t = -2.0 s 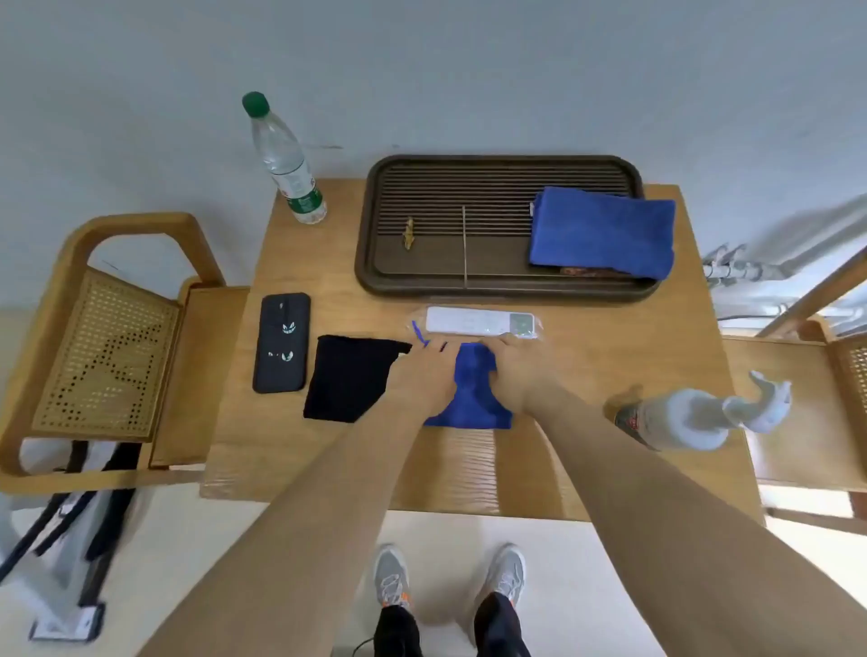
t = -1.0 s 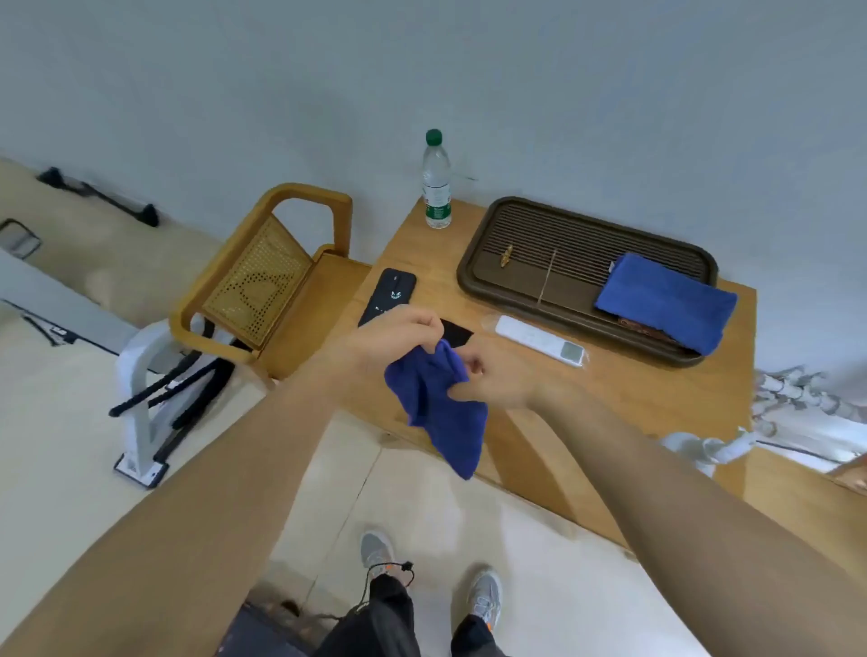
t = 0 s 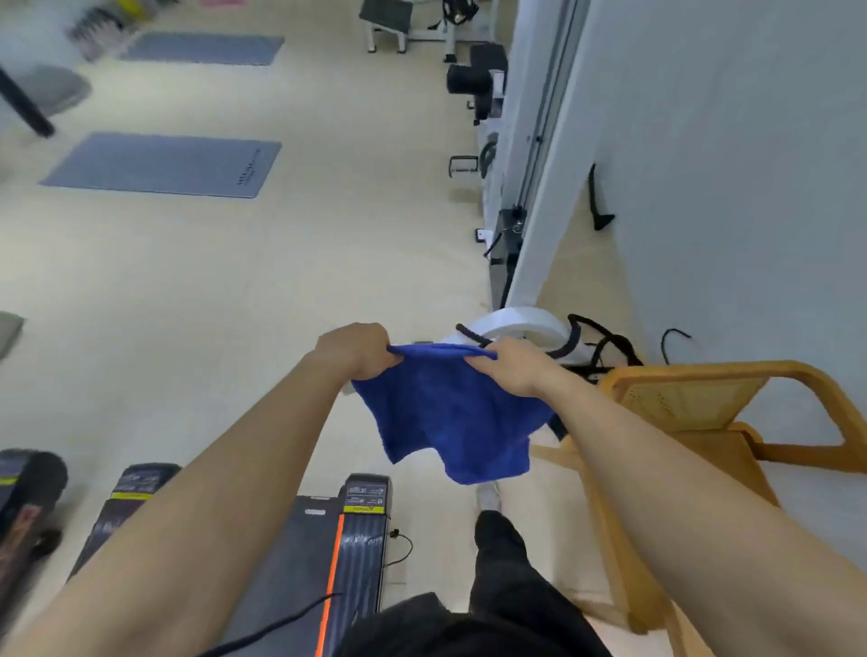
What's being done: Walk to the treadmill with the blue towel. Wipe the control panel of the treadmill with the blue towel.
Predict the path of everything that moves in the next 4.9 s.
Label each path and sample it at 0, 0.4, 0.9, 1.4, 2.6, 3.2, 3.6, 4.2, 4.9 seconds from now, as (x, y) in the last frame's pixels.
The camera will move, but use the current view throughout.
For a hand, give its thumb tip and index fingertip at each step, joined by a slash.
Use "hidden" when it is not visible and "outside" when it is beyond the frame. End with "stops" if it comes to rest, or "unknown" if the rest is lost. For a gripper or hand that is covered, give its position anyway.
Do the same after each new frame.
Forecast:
small blue towel: (450, 406) (288, 279) (95, 337) outside hidden hidden hidden hidden hidden
left hand: (397, 351)/(379, 367) (242, 287)/(241, 306) (19, 352)/(28, 354) outside unknown
right hand: (468, 357)/(499, 375) (305, 260)/(333, 257) (38, 307)/(78, 297) outside unknown

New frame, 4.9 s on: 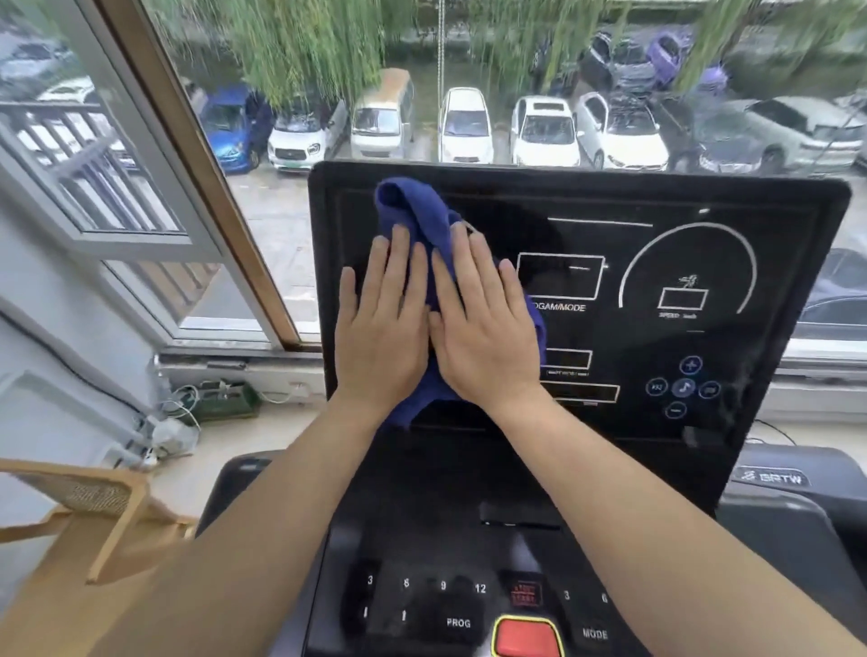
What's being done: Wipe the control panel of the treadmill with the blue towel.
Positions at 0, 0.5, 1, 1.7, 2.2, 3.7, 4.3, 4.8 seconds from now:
small blue towel: (436, 291) (438, 280) (452, 244) (420, 286) (541, 247) (676, 377) (382, 392) (688, 390)
left hand: (415, 297)/(410, 243) (416, 278)/(401, 218) (441, 246)/(400, 171) (400, 290)/(368, 226) (527, 251)/(512, 176) (665, 384)/(691, 327) (376, 395)/(347, 344) (683, 402)/(697, 336)
right hand: (438, 303)/(446, 244) (443, 285)/(464, 223) (467, 248)/(482, 177) (431, 289)/(447, 221) (554, 260)/(586, 188) (674, 381)/(718, 332) (388, 388)/(379, 333) (695, 384)/(719, 328)

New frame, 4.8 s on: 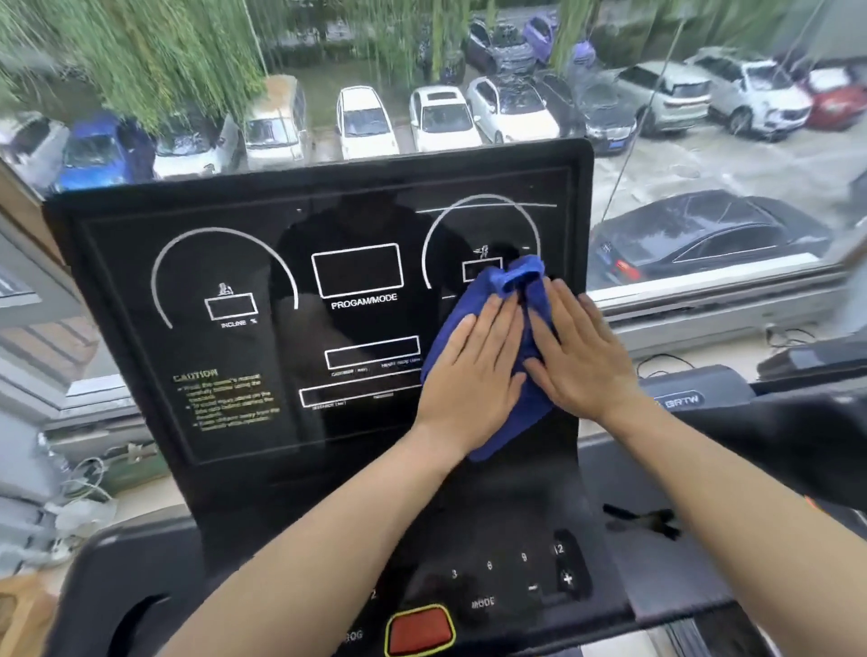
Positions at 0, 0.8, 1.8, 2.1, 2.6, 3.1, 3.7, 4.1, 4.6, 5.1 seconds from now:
small blue towel: (518, 352) (137, 277) (237, 327) (252, 406) (466, 357) (391, 350) (339, 405) (259, 438) (428, 415) (386, 459)
left hand: (517, 365)/(508, 302) (137, 280)/(73, 219) (235, 338)/(203, 287) (264, 417)/(232, 370) (475, 391)/(478, 363) (391, 360)/(380, 305) (335, 445)/(334, 410) (273, 466)/(257, 431) (502, 448)/(495, 418) (313, 481)/(323, 475)
right hand: (526, 344)/(533, 289) (143, 266)/(113, 189) (249, 320)/(235, 253) (271, 404)/(245, 349) (499, 369)/(520, 317) (411, 345)/(413, 285) (350, 424)/(354, 361) (293, 480)/(278, 417) (515, 440)/(533, 383) (367, 506)/(360, 466)

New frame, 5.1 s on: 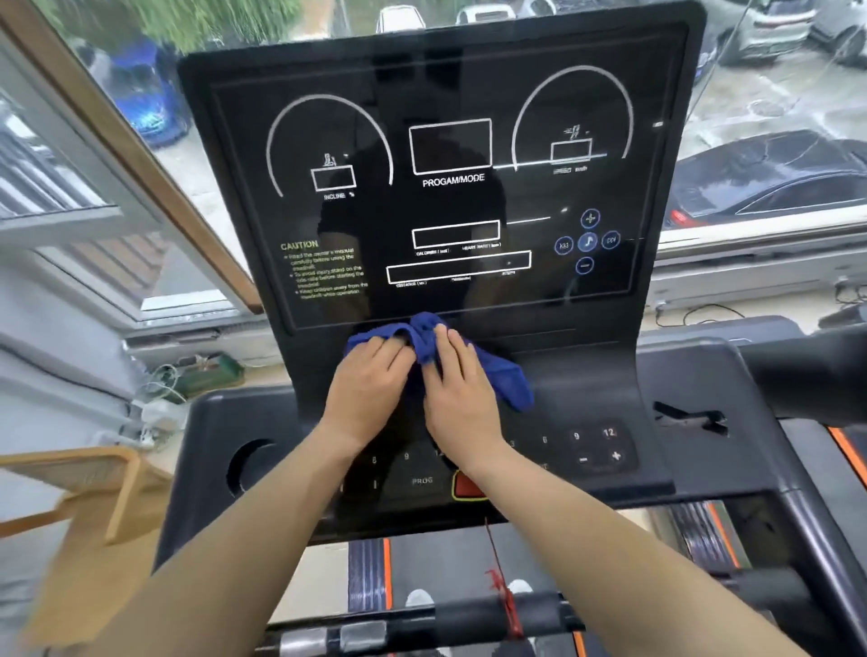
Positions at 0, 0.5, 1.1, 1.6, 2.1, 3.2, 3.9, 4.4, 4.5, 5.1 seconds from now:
small blue towel: (458, 341) (545, 324) (508, 345) (316, 365) (329, 449) (409, 432) (357, 456) (519, 424) (557, 411) (482, 427)
left hand: (395, 353)/(402, 350) (469, 339)/(475, 346) (477, 338)/(483, 342) (297, 371)/(300, 348) (344, 482)/(353, 454) (440, 462)/(433, 427) (388, 489)/(383, 458) (560, 455)/(545, 424) (593, 440)/(578, 414) (512, 459)/(499, 443)
right hand: (439, 380)/(433, 347) (525, 328)/(529, 340) (528, 330)/(542, 332) (334, 350)/(339, 344) (367, 495)/(370, 446) (450, 474)/(451, 431) (401, 510)/(402, 461) (562, 483)/(562, 430) (597, 464)/(598, 416) (522, 478)/(517, 429)

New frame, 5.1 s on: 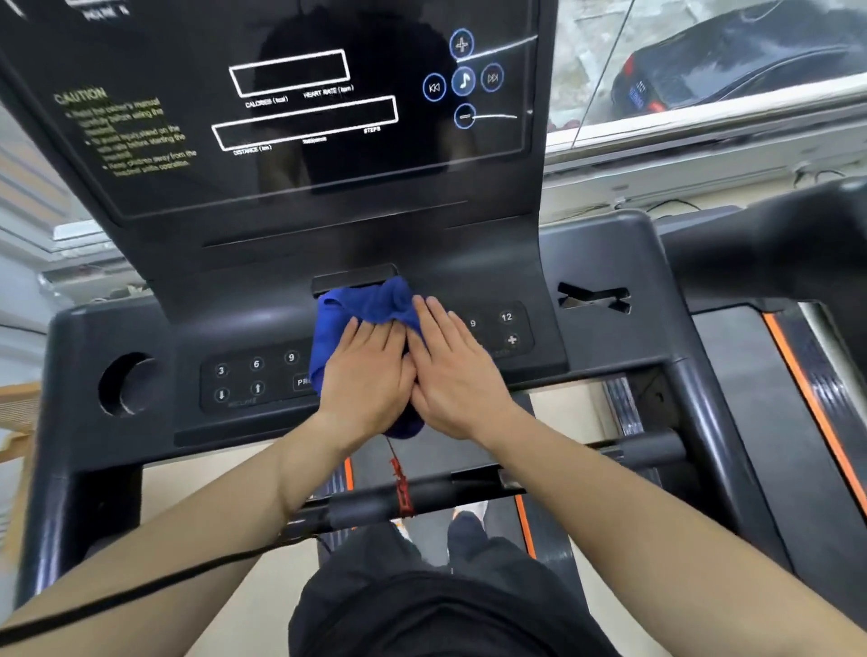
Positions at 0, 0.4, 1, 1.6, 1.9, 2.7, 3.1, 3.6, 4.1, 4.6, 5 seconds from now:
small blue towel: (373, 322) (494, 309) (455, 374) (441, 341) (534, 328) (263, 373) (423, 335) (449, 313) (303, 339) (410, 312) (426, 416)
left hand: (404, 353)/(397, 339) (534, 360)/(535, 318) (453, 330)/(449, 315) (376, 371)/(382, 333) (524, 342)/(524, 295) (205, 421)/(200, 381) (402, 362)/(399, 316) (391, 350)/(403, 306) (248, 368)/(251, 351) (389, 269)/(396, 266) (395, 392)/(380, 394)
right hand: (413, 371)/(412, 323) (532, 380)/(544, 337) (495, 344)/(486, 315) (391, 360)/(407, 310) (528, 346)/(548, 299) (213, 414)/(218, 359) (424, 355)/(419, 300) (410, 349)/(430, 297) (289, 357)/(274, 333) (426, 277)/(419, 262) (424, 383)/(411, 379)

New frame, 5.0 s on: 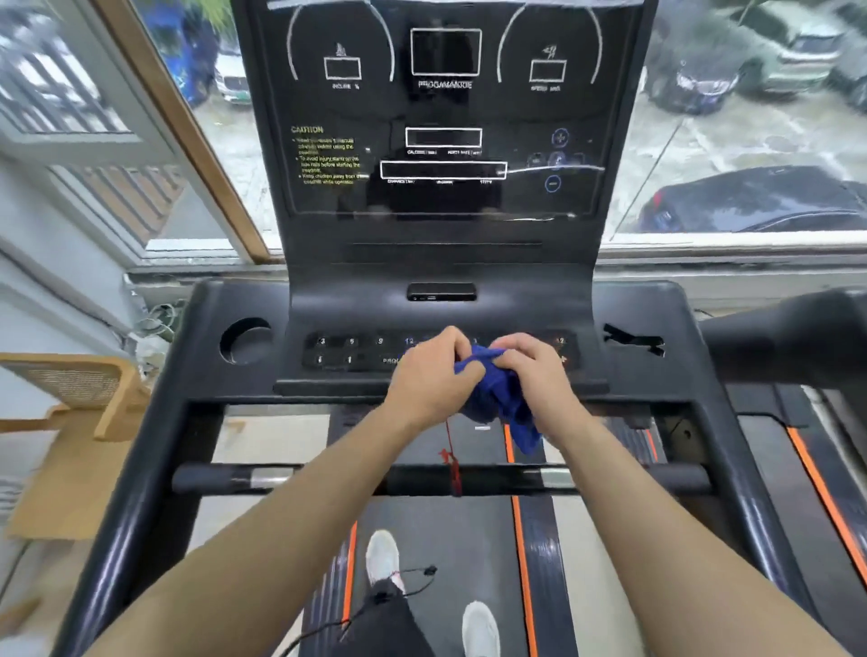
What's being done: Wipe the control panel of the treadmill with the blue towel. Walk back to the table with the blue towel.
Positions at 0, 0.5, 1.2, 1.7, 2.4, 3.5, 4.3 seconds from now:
small blue towel: (496, 389) (401, 573) outside hidden hidden hidden hidden
left hand: (474, 365)/(463, 363) (351, 562)/(373, 507) outside unknown
right hand: (497, 364)/(488, 356) (418, 513)/(422, 526) outside unknown

